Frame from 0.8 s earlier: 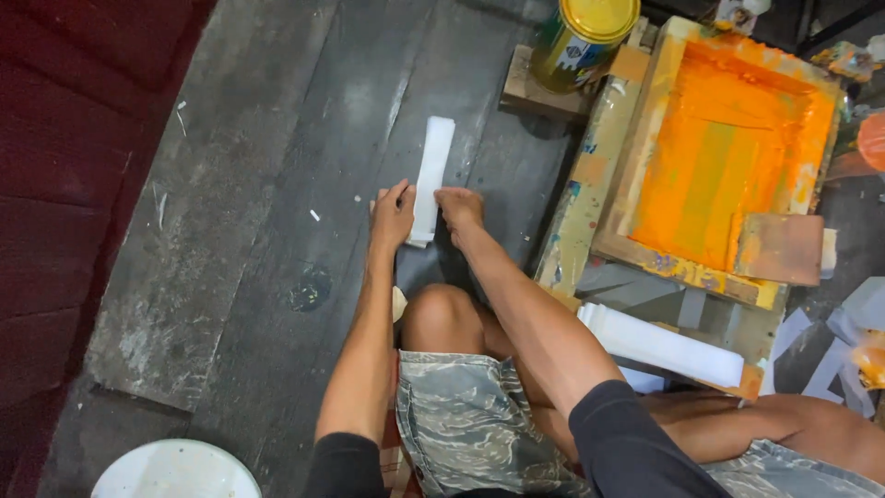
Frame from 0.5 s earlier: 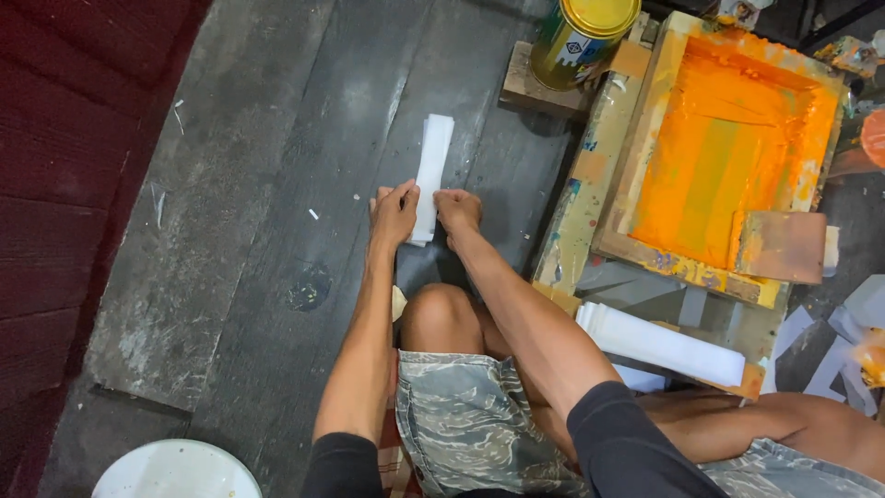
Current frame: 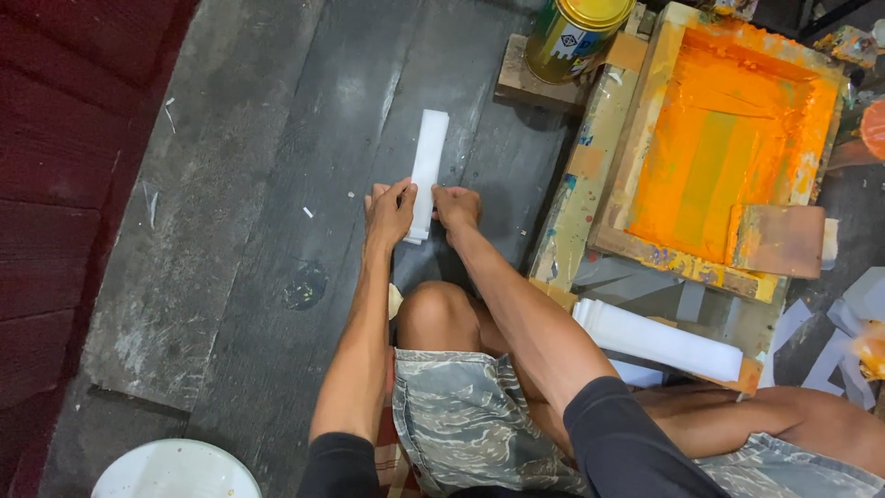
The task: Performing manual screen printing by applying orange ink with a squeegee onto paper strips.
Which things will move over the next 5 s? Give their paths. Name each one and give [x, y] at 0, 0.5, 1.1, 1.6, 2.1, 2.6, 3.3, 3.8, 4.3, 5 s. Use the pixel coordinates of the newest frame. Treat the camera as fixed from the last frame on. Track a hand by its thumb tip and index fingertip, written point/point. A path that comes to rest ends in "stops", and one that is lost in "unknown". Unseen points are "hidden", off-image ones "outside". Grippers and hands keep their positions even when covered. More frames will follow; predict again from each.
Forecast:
translucent white paper strip: [664, 343] [664, 343] [664, 343] [664, 343] [664, 343] [673, 353] [683, 358] [775, 345] [814, 321] [739, 336]
left hand: [414, 187]/[410, 183] [412, 188]/[408, 183] [407, 181]/[397, 168] [622, 314]/[628, 298] [618, 338]/[634, 310] [625, 337]/[634, 317] [660, 329]/[646, 334] [701, 296]/[713, 300] [704, 301]/[703, 301] [694, 256]/[662, 288]
right hand: [435, 190]/[433, 196] [434, 192]/[430, 197] [452, 190]/[448, 200] [701, 326]/[707, 319] [679, 354]/[693, 333] [675, 353]/[689, 332] [676, 354]/[689, 332] [787, 349]/[787, 338] [810, 303]/[803, 295] [737, 354]/[725, 326]

